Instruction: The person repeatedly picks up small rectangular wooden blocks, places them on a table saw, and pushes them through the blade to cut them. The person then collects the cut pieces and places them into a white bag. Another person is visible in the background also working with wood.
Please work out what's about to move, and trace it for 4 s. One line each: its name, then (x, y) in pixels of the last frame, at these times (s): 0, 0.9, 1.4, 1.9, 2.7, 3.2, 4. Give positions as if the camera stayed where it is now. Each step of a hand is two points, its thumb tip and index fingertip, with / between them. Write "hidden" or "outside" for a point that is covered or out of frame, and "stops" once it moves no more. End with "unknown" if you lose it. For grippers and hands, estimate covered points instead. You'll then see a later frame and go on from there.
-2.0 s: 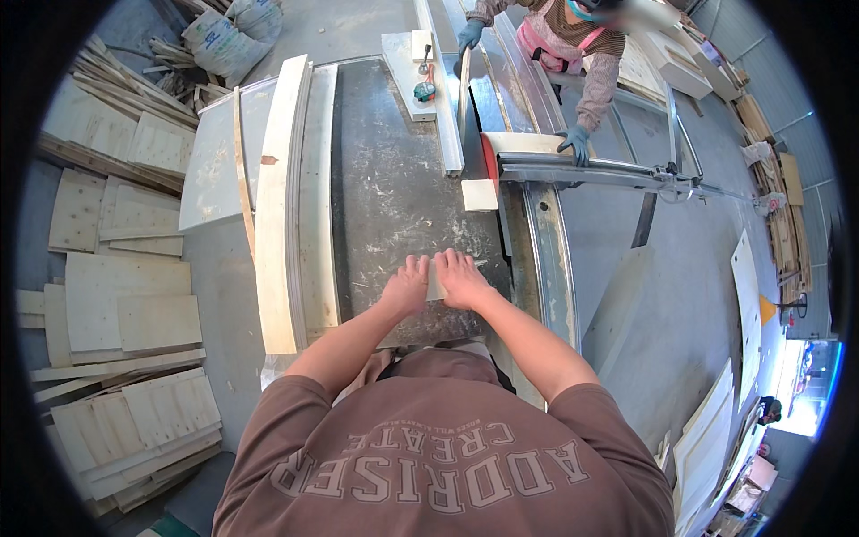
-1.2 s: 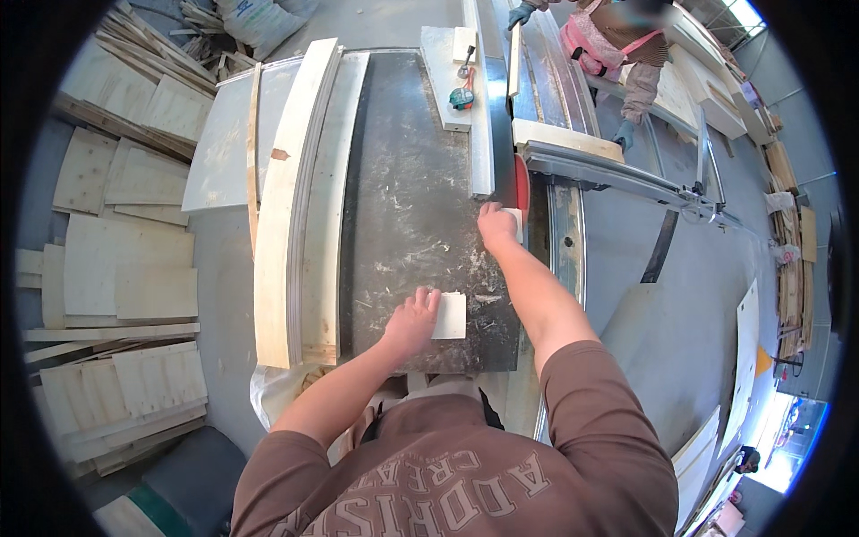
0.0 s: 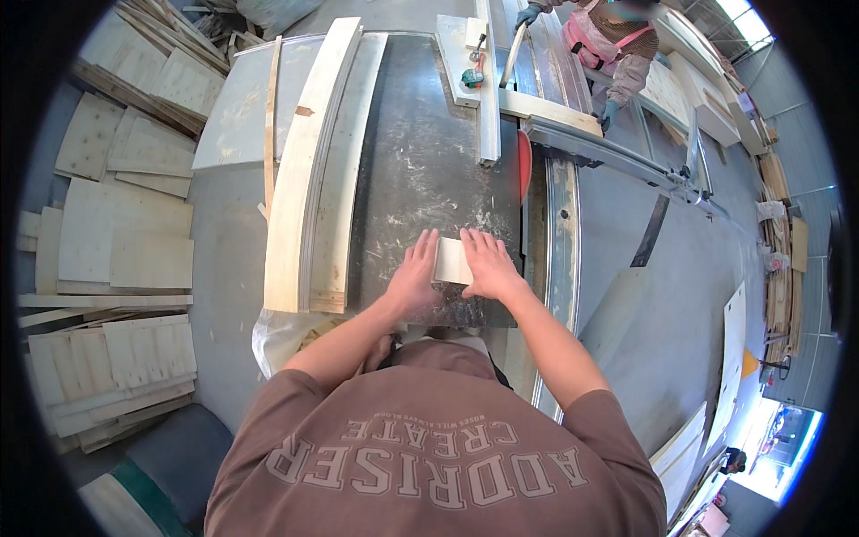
left hand: (437, 291)/(432, 232) (438, 281)/(448, 234) (432, 270)/(440, 243) stops

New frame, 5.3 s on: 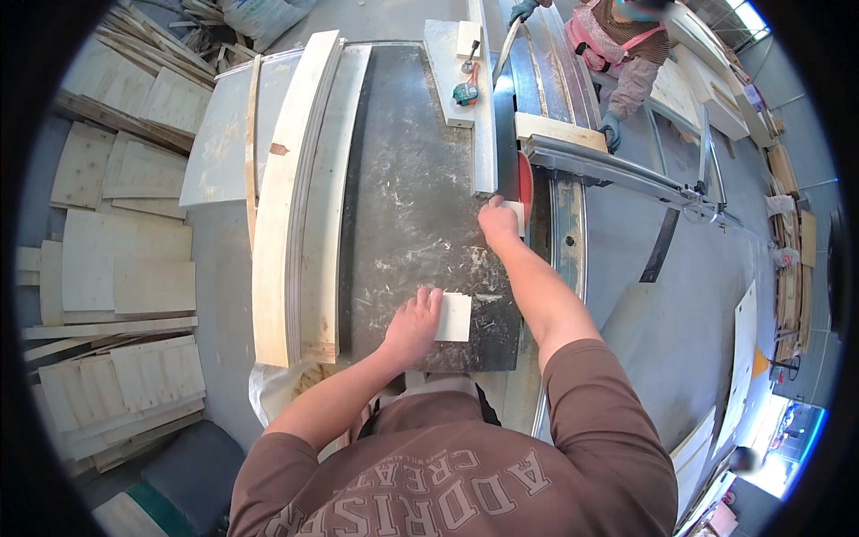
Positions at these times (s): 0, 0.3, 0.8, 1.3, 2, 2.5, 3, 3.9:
stack of small wooden blocks: (452, 317) (454, 316) (431, 316) (446, 306) (426, 361) (365, 391) (327, 379) hidden
small square wooden block: (513, 219) (482, 234) (453, 300) hidden hidden hidden hidden hidden
white woven bag: (285, 389) (285, 389) (285, 389) (285, 389) (285, 389) (285, 389) (260, 395) (289, 399)
left hand: (424, 324)/(433, 290) (426, 323)/(436, 290) (420, 317)/(414, 301) (442, 312)/(441, 297) (428, 380)/(398, 341) (356, 409)/(341, 382) (289, 382)/(265, 364) (256, 395)/(250, 399)
right hand: (493, 226)/(493, 208) (492, 249)/(489, 226) (440, 333)/(439, 301) (450, 302)/(445, 299) (442, 374)/(431, 320) (378, 400)/(356, 362) (344, 385)/(326, 366) (297, 408)/(299, 388)

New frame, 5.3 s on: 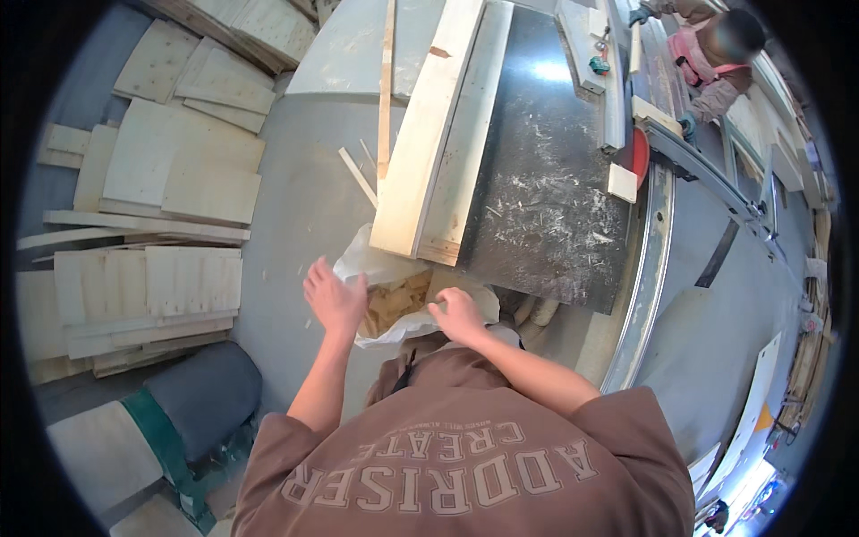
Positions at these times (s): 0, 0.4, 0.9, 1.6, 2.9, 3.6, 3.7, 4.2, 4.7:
long wooden plank with a brown knot: (427, 94) (432, 85) (435, 84) (434, 80) (471, 102) (617, 223) (655, 252) (757, 301) (741, 225)
left hand: (353, 276)/(328, 270) (422, 220)/(380, 188) (419, 221)/(379, 188) (419, 219)/(379, 189) (467, 257)/(417, 218) (592, 303)/(589, 278) (614, 341)/(613, 310) (678, 353)/(685, 314) (511, 305)/(503, 288)
right hand: (419, 307)/(429, 298) (473, 300)/(483, 300) (479, 295)/(489, 296) (475, 292)/(485, 293) (444, 188)/(449, 208) (579, 394)/(597, 382) (582, 423)/(599, 410) (673, 369)/(671, 371) (708, 257)/(699, 269)

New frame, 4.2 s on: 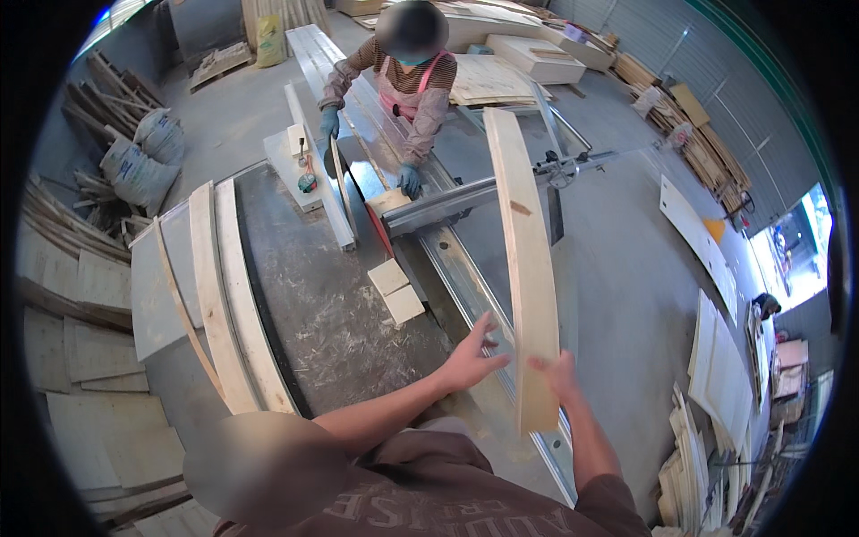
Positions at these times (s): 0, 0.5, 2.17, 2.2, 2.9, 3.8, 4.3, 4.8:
long wooden plank with a brown knot: (529, 248) (496, 192) (487, 193) stops
small square wooden block: (404, 305) (404, 305) (393, 279) (393, 278) (322, 433) hidden hidden hidden
small square wooden block: (388, 277) (388, 277) (381, 275) (382, 276) (308, 433) hidden hidden hidden
left hand: (503, 354)/(488, 318) (359, 427)/(350, 418) (328, 450)/(321, 442) (328, 450)/(321, 442) (321, 430)/(325, 427) (311, 520)/(304, 509) (324, 479)/(311, 480) (359, 393)/(363, 392)
right hand: (527, 359)/(535, 356) (499, 240)/(506, 251) (389, 296)/(413, 278) (389, 296)/(413, 279) (346, 451)/(337, 418) (343, 472)/(343, 455) (350, 428)/(354, 419) (382, 368)/(381, 369)

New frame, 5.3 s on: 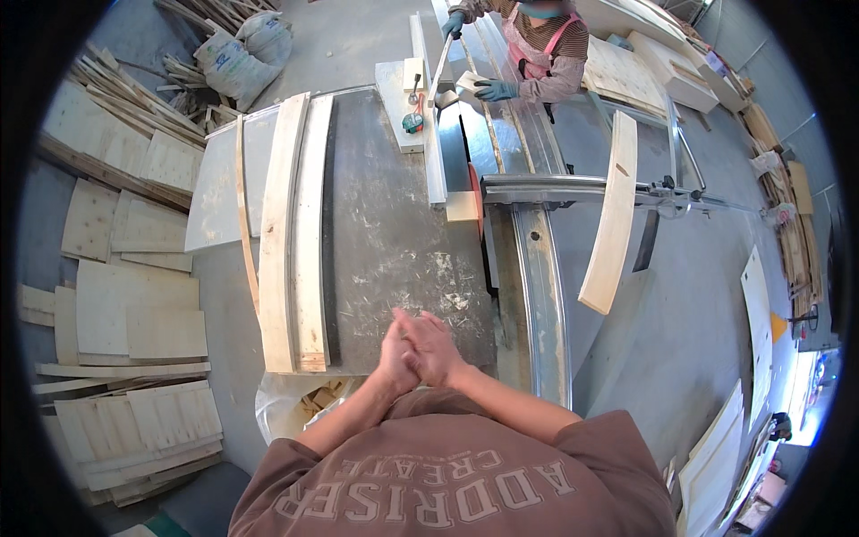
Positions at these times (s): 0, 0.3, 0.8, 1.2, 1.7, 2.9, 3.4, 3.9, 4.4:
small square wooden block: (462, 205) (462, 205) (462, 205) (462, 205) (462, 205) (462, 205) (462, 205) (474, 283) (474, 250)
left hand: (405, 315)/(438, 322) (384, 327)/(383, 345) (363, 324)/(350, 341) (367, 328)/(360, 339) (378, 338)/(373, 347) (382, 337)/(378, 348) (382, 336)/(376, 347) (354, 354)/(353, 365) (345, 360)/(345, 371)
right hand: (406, 343)/(405, 318) (457, 331)/(460, 337) (431, 361)/(436, 367) (426, 361)/(427, 359) (422, 362)/(425, 358) (424, 363)/(426, 360) (430, 356)/(436, 353) (465, 298)/(495, 284) (461, 266)/(490, 257)

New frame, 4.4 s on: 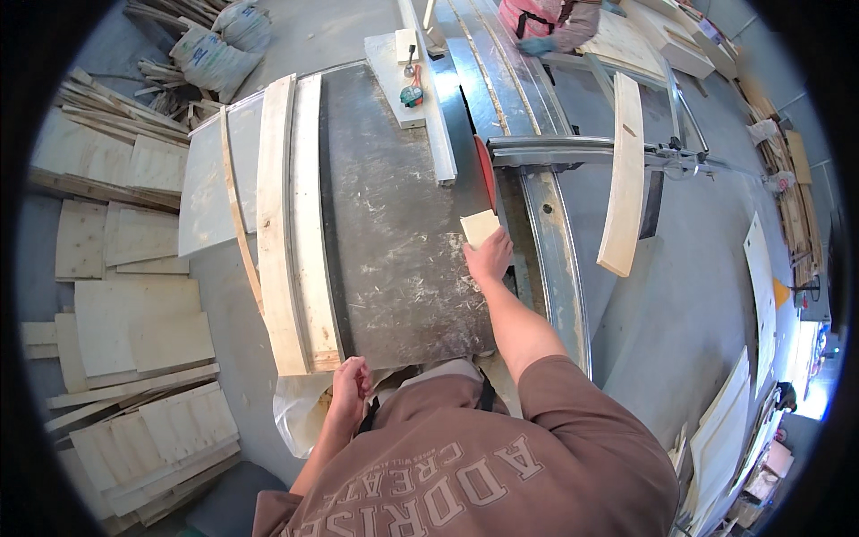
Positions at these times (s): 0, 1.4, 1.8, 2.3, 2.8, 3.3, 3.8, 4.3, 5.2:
left hand: (360, 359)/(361, 371) (363, 410)/(367, 404) (363, 341)/(373, 349) (364, 287)/(396, 291) (403, 292)/(395, 319) (385, 327)/(377, 343) (400, 342)/(382, 358) (403, 338)/(385, 354) (404, 337)/(386, 352)
right hand: (468, 245)/(498, 232) (358, 374)/(361, 383) (360, 353)/(350, 358) (365, 299)/(374, 280) (390, 298)/(398, 311) (427, 350)/(427, 350) (423, 351)/(420, 356) stops

